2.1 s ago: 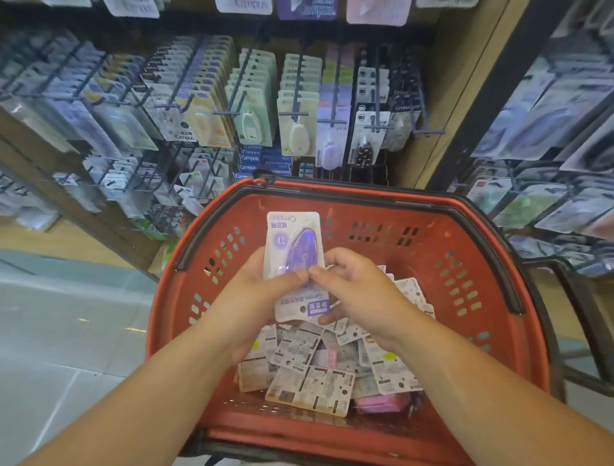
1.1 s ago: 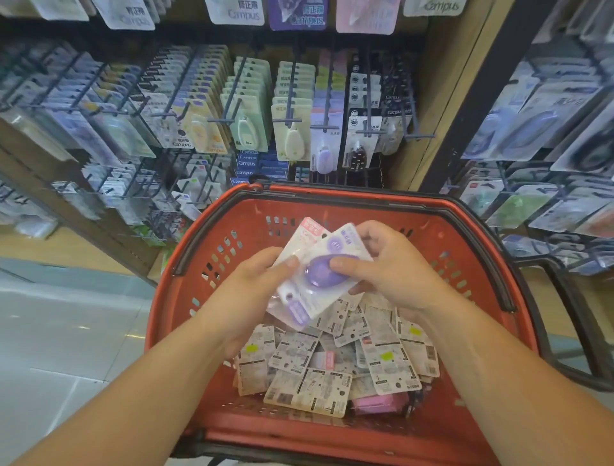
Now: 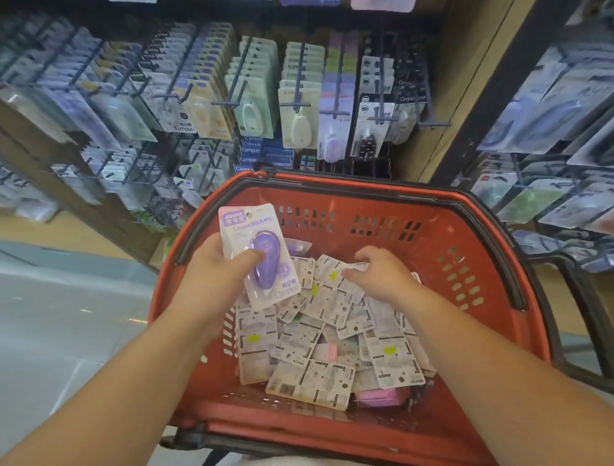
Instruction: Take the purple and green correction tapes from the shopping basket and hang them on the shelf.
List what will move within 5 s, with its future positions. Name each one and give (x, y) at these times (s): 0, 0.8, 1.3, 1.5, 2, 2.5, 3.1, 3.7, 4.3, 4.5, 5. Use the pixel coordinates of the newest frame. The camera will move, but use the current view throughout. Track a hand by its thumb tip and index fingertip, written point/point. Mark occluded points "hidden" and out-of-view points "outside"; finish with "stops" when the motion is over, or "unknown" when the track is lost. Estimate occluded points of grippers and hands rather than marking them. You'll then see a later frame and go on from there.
purple correction tape pack: (261, 257) (286, 245) (243, 245) (174, 236) (177, 264) hidden hidden hidden hidden hidden hidden
purple correction tape pack: (340, 276) (321, 250) (290, 264) (224, 256) (223, 284) (299, 260) (267, 275) (142, 287) (176, 269) hidden hidden
purple correction tape pack: hidden hidden hidden hidden (324, 281) (332, 243) (296, 252) (185, 274) (222, 273) (272, 275) (213, 265)
green correction tape pack: hidden hidden hidden hidden hidden hidden hidden (277, 271) (312, 249) (332, 275) (261, 278)
left hand: (260, 252)/(260, 235) (301, 248)/(295, 232) (295, 254)/(292, 230) (241, 251)/(216, 221) (233, 270)/(232, 255) (303, 251)/(306, 227) (297, 242)/(298, 227) (201, 285)/(164, 249) (228, 281)/(201, 244) (283, 287)/(278, 250) (264, 294)/(251, 249)
right hand: (340, 269)/(354, 258) (312, 266)/(334, 266) (317, 242)/(308, 238) (327, 265)/(328, 258) (329, 262)/(334, 270) (342, 252)/(335, 264) (292, 281)/(304, 221) (286, 287)/(277, 257) (322, 217)/(317, 222) (333, 228)/(328, 232) (301, 223)/(298, 241)

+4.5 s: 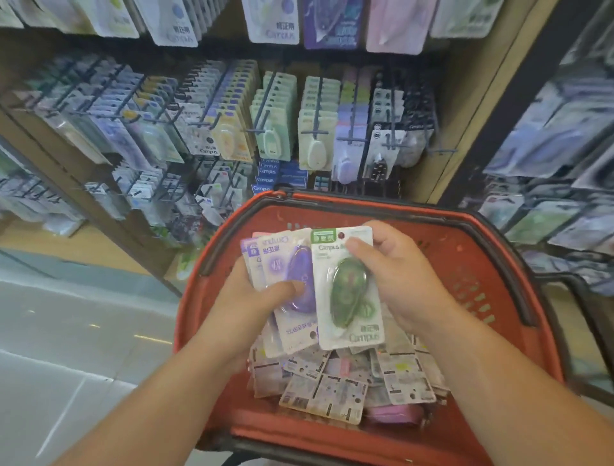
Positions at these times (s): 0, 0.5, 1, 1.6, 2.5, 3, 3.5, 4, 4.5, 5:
purple correction tape pack: (292, 286) (239, 275) (142, 277) (194, 255) hidden hidden hidden hidden hidden hidden
green correction tape pack: (347, 287) (282, 288) (195, 287) (241, 274) (308, 259) (268, 264) (238, 272) hidden hidden hidden
purple correction tape pack: hidden hidden (288, 307) (337, 279) (352, 285) (307, 272) (278, 279) (246, 267) (246, 280) (281, 242)
purple correction tape pack: hidden hidden hidden hidden hidden hidden hidden (315, 328) (317, 288) (341, 191)
left hand: (301, 297)/(297, 263) (285, 303)/(273, 262) (194, 298)/(171, 257) (239, 284)/(211, 244) (346, 293)/(323, 255) (314, 280)/(309, 248) (292, 287)/(288, 259) (258, 283)/(249, 243) (257, 292)/(234, 253) (301, 256)/(268, 200)
right hand: (348, 243)/(343, 247) (318, 239)/(315, 256) (305, 323)/(291, 306) (341, 240)/(341, 245) (354, 218)/(359, 218) (322, 262)/(308, 249) (293, 270)/(293, 268) (327, 361)/(307, 331) (327, 278)/(342, 295) (321, 214)/(322, 199)

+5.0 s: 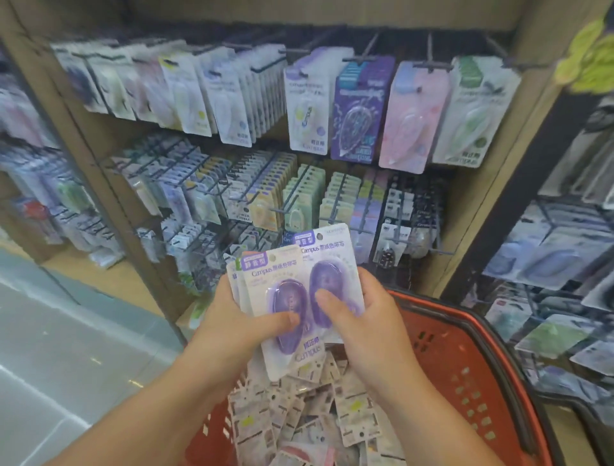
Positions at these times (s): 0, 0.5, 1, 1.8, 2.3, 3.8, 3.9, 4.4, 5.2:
purple correction tape pack: (282, 312) (101, 242) outside outside outside outside outside outside outside
purple correction tape pack: (331, 281) (88, 202) outside outside outside outside hidden hidden hidden
left hand: (295, 328)/(279, 273) (79, 263)/(99, 198) outside outside outside outside outside outside outside
right hand: (318, 293)/(320, 282) (140, 233)/(126, 206) outside outside outside outside outside outside outside

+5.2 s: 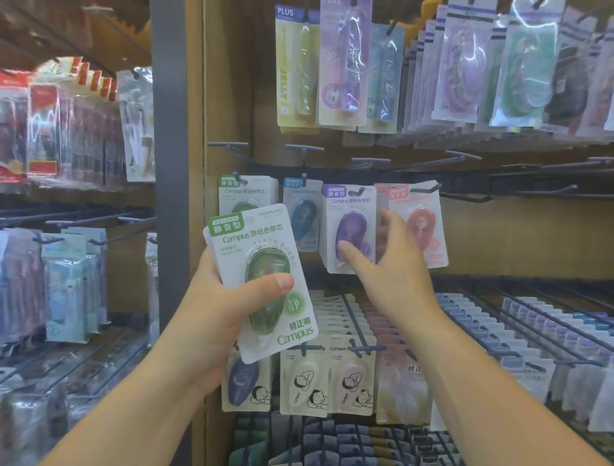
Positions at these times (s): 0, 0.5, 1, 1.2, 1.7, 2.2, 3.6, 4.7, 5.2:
purple correction tape pack: hidden hidden hidden hidden hidden hidden (302, 363) (294, 287) (288, 291)
purple correction tape pack: hidden hidden (193, 289) (160, 295) (74, 294) (49, 298) (301, 275) (368, 238) (399, 270)
green correction tape pack: (264, 282) (276, 283) (253, 253) (236, 252) (232, 220) (235, 222) (251, 215) stops
left hand: (291, 293)/(274, 239) (305, 290)/(295, 247) (220, 290)/(227, 243) (181, 291)/(201, 251) (97, 283)/(129, 248) (84, 287)/(108, 255) (286, 347)/(309, 259) (292, 274)/(281, 243) (286, 281)/(274, 242)
right hand: (345, 242)/(371, 213) (283, 316)/(298, 258) (257, 277)/(257, 262) (244, 279)/(240, 262) (239, 230)/(248, 221) (241, 229)/(249, 221) (311, 295)/(310, 268) (368, 254)/(369, 240) (398, 272)/(403, 256)

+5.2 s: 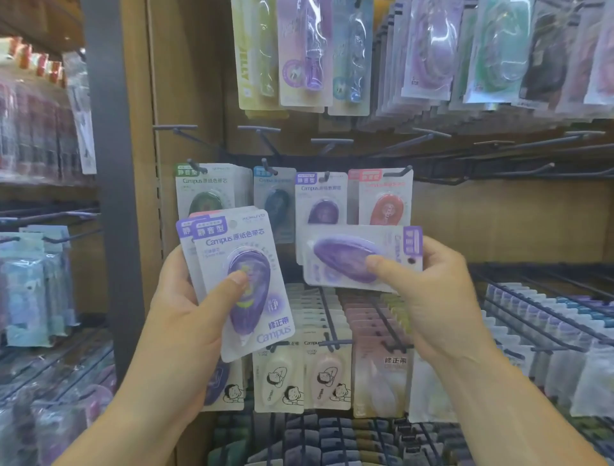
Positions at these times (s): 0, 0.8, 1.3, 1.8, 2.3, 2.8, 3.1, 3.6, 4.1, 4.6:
purple correction tape pack: (190, 258) (169, 261) (161, 270) (165, 267) (179, 263) (242, 264) (270, 272) (257, 275) (247, 274) (268, 273)
purple correction tape pack: (244, 284) (224, 285) (215, 298) (218, 293) (230, 289) (294, 283) (323, 270) (334, 225) (326, 226) (327, 222)
purple correction tape pack: (362, 258) (323, 221) (330, 223) (331, 225) (319, 219) (322, 196) (322, 196) hidden hidden hidden
left hand: (239, 274)/(229, 233) (220, 275)/(211, 233) (209, 285)/(202, 245) (212, 282)/(205, 242) (227, 285)/(222, 241) (286, 278)/(275, 240) (294, 283)/(298, 242) (259, 287)/(250, 252) (245, 286)/(236, 252) (261, 282)/(273, 246)
right hand: (365, 261)/(370, 243) (323, 188)/(319, 191) (334, 194)/(340, 206) (337, 193)/(346, 200) (318, 197)/(346, 195) (297, 300)/(311, 255) (326, 282)/(333, 262) (339, 231)/(349, 212) (330, 226)/(343, 216) (335, 238)/(352, 208)

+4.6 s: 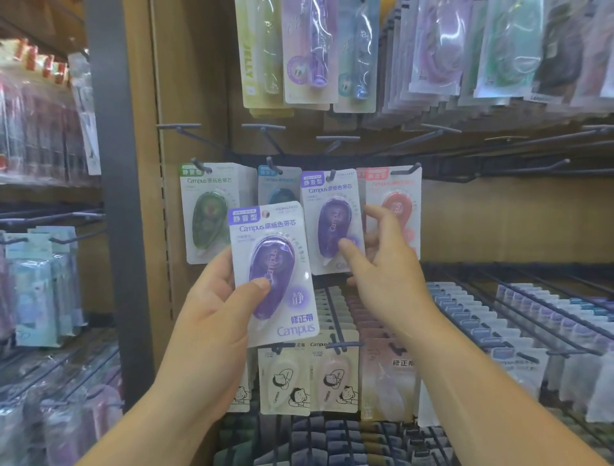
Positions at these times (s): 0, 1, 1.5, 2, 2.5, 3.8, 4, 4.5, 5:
pink correction tape pack: hidden (435, 284) (439, 218) (423, 217) (407, 220) (397, 217) (408, 218) (408, 218) hidden
purple correction tape pack: (273, 274) (397, 281) (336, 224) (334, 220) (341, 224) (335, 223) (338, 225) (364, 243) hidden
purple correction tape pack: (333, 222) (345, 210) hidden hidden hidden hidden hidden hidden hidden
left hand: (267, 282)/(279, 246) (387, 294)/(383, 269) (318, 234)/(327, 221) (315, 226)/(325, 215) (322, 231)/(333, 220) (320, 230)/(316, 244) (323, 249)/(299, 248) outside/(458, 408) outside
right hand: (342, 238)/(358, 207) (418, 263)/(414, 285) (454, 202)/(441, 220) (439, 197)/(426, 213) (425, 206)/(415, 221) (417, 206)/(409, 222) (442, 219)/(435, 234) outside outside

